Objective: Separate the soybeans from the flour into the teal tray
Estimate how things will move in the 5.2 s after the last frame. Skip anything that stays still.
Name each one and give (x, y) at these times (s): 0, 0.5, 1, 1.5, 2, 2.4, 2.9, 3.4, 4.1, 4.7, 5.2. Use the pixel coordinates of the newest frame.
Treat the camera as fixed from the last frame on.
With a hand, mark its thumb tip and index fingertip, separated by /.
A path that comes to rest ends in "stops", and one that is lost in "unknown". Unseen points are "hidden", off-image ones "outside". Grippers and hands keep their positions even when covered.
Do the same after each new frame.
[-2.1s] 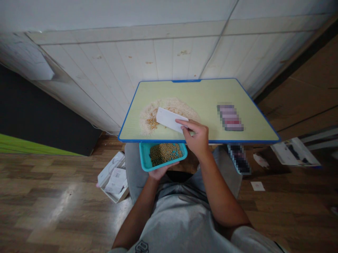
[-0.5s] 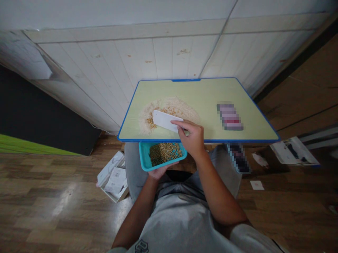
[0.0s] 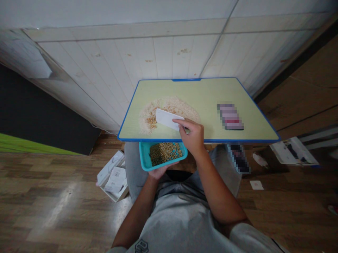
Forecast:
white rectangular scraper: (170, 119) (174, 118) (165, 123) (169, 121) (173, 118) (174, 117) (168, 122) (172, 120) (170, 127) (167, 131) (166, 132)
right hand: (180, 125)/(170, 122) (184, 124)/(174, 119) (177, 128)/(166, 125) (179, 126)/(169, 123) (183, 124)/(173, 120) (185, 124)/(175, 119) (180, 126)/(170, 124) (182, 125)/(172, 123) (182, 130)/(173, 129) (179, 132)/(170, 133) (179, 133)/(171, 134)

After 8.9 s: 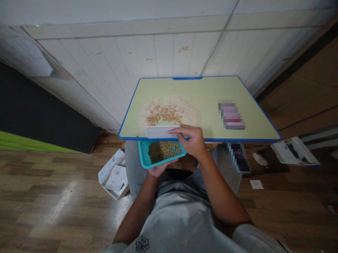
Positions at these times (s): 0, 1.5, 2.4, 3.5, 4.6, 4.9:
white rectangular scraper: (163, 131) (164, 132) (162, 127) (146, 129) (144, 132) (157, 130)
teal plastic tray: (162, 151) (159, 149) (157, 149) (153, 149) (151, 151) (154, 152)
left hand: (151, 149)/(161, 142) (147, 150)/(156, 142) (145, 150)/(154, 142) (145, 149)/(151, 140) (145, 151)/(148, 143) (146, 150)/(151, 142)
right hand: (177, 132)/(168, 135) (178, 133)/(168, 135) (175, 130)/(165, 131) (161, 131)/(149, 133) (162, 136)/(146, 137) (172, 134)/(160, 135)

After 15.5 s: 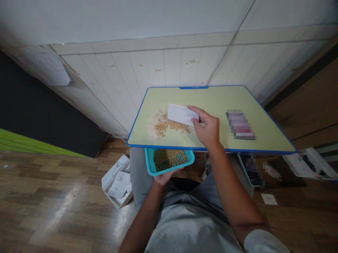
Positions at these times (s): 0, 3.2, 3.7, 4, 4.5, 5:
white rectangular scraper: (183, 115) (186, 122) (185, 123) (184, 124) stops
right hand: (194, 121)/(187, 107) (196, 128)/(191, 116) (195, 129)/(190, 116) (194, 129)/(189, 118) stops

